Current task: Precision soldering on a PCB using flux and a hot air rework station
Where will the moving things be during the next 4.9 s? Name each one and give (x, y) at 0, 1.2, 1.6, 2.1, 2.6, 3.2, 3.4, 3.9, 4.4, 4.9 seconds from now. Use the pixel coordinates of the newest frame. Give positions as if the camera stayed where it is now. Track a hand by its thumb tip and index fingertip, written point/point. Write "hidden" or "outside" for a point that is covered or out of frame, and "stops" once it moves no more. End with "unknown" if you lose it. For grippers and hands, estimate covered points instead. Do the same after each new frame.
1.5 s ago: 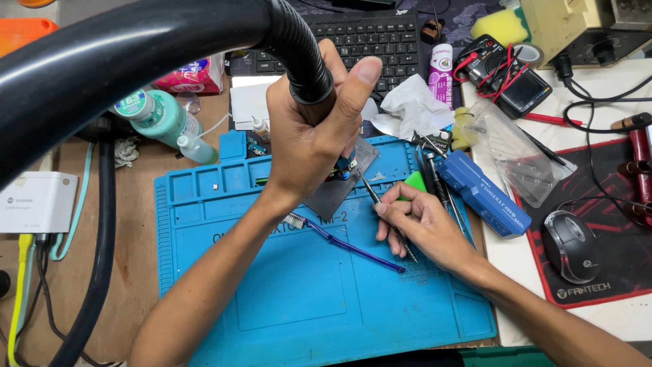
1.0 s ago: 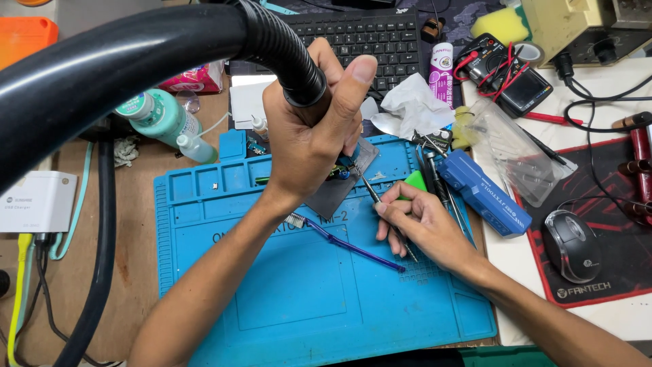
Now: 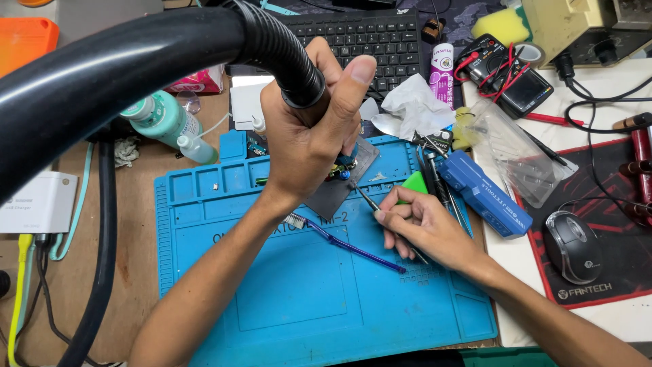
left hand: (367, 69)/(331, 103) (369, 69)/(338, 105) (369, 71)/(336, 103) (369, 70)/(335, 104) (370, 73)/(336, 101) (369, 70)/(335, 98) (369, 73)/(335, 101) (369, 72)/(333, 106) (376, 76)/(341, 113) (374, 73)/(343, 112)

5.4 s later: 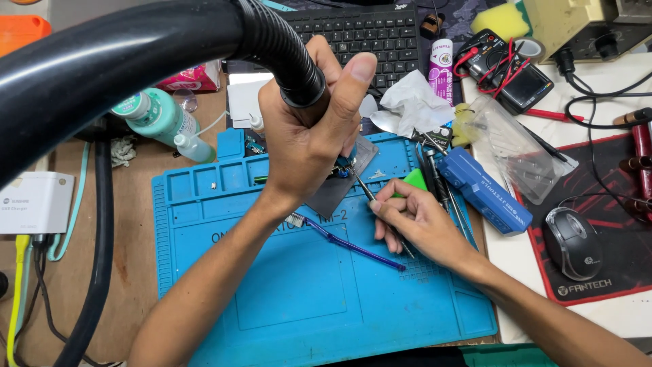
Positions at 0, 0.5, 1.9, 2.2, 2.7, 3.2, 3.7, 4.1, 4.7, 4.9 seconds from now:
metal tweezers: (384, 212) (378, 207) stops
right hand: (372, 206)/(374, 212) (369, 200)/(373, 208) (364, 196)/(369, 205) (365, 196)/(368, 206) (366, 194)/(367, 202) (364, 192)/(366, 202) (364, 192)/(360, 204) stops

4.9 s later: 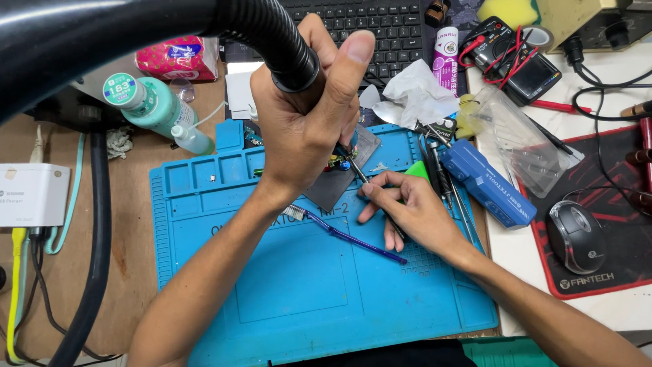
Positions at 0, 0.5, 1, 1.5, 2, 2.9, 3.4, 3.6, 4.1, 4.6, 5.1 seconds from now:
black hot air gun with hose: (305, 101) (306, 100) (304, 100) (305, 100) (307, 101) (290, 93) (294, 86) (299, 86) (286, 89) (291, 89) (292, 90)
metal tweezers: (376, 198) (376, 197) (376, 197) (376, 197) (377, 196) (378, 203) (387, 202) (394, 200) (384, 199) stops
left hand: (364, 51)/(327, 85) (367, 50)/(332, 88) (363, 47)/(327, 86) (367, 50)/(328, 89) (368, 52)/(331, 87) (341, 32)/(311, 79) (350, 26)/(315, 79) (355, 32)/(323, 79) (338, 23)/(306, 79) (348, 33)/(314, 83) (348, 34)/(315, 82)
right hand: (364, 187)/(361, 200) (365, 187)/(364, 199) (365, 187)/(362, 199) (365, 188)/(362, 200) (367, 187)/(362, 200) (366, 199)/(370, 210) (373, 198)/(384, 212) (380, 193)/(387, 208) (371, 191)/(374, 204) stops

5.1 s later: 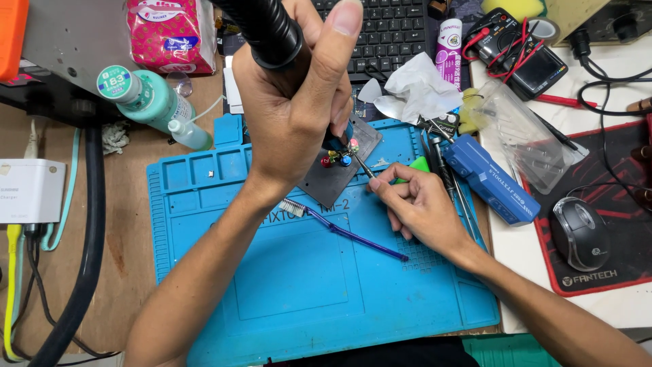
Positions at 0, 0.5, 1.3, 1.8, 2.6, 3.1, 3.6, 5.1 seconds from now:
black hot air gun with hose: (292, 82) (299, 82) (280, 75) (290, 81) (188, 125) outside outside outside
metal tweezers: (384, 193) (395, 186) (389, 201) (417, 167) (380, 176) (278, 169) (231, 168) (224, 161)
left hand: (352, 20)/(316, 74) (356, 28)/(325, 81) (338, 15)/(310, 88) (352, 19)/(311, 89) (224, 54)/(223, 119) outside outside outside
right hand: (372, 182)/(375, 199) (384, 186)/(385, 191) (378, 206)/(380, 200) (411, 171)/(416, 171) (388, 187)/(377, 168) (280, 179)/(277, 160) (235, 164)/(224, 156) (235, 156)/(218, 148)

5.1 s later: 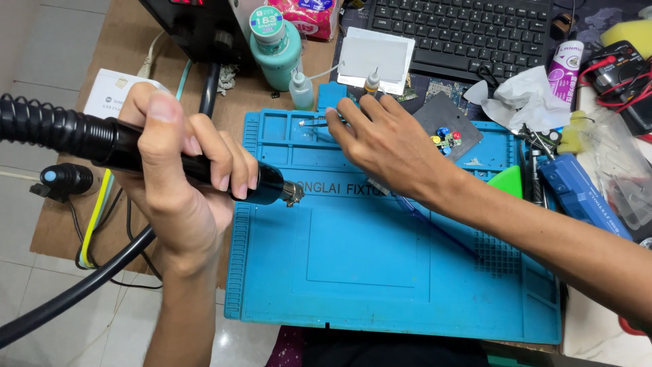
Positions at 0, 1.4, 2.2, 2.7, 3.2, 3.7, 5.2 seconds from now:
black hot air gun with hose: (183, 162) (193, 167) (198, 165) (199, 166) (199, 167) (195, 165) (564, 57)
metal tweezers: (339, 122) (337, 124) (336, 126) (334, 127) (334, 128) (338, 125) (449, 201)
left hand: (169, 104)/(181, 139) (175, 107)/(187, 147) (184, 107)/(195, 147) (184, 109)/(195, 147) (180, 108)/(193, 148) (174, 106)/(184, 144) outside/(576, 57)
right hand: (351, 121)/(337, 109) (338, 121)/(359, 134) (334, 125)/(349, 129) (335, 126)/(344, 128) (336, 128)/(338, 125) (344, 127)/(344, 127) (447, 201)/(444, 198)

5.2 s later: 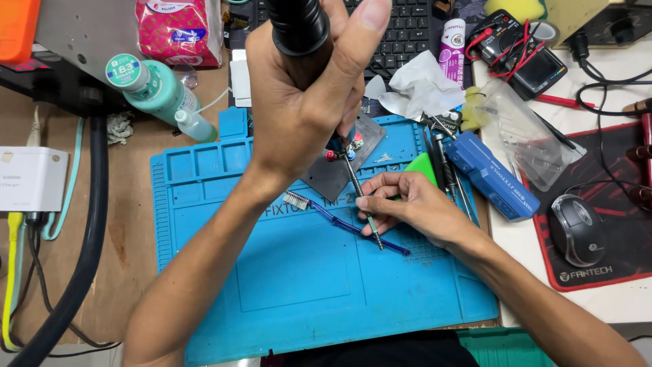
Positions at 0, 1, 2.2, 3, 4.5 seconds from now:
left hand: (379, 19)/(337, 75) (385, 25)/(345, 65) (385, 29)/(346, 63) (391, 34)/(355, 60) (391, 30)/(353, 72)

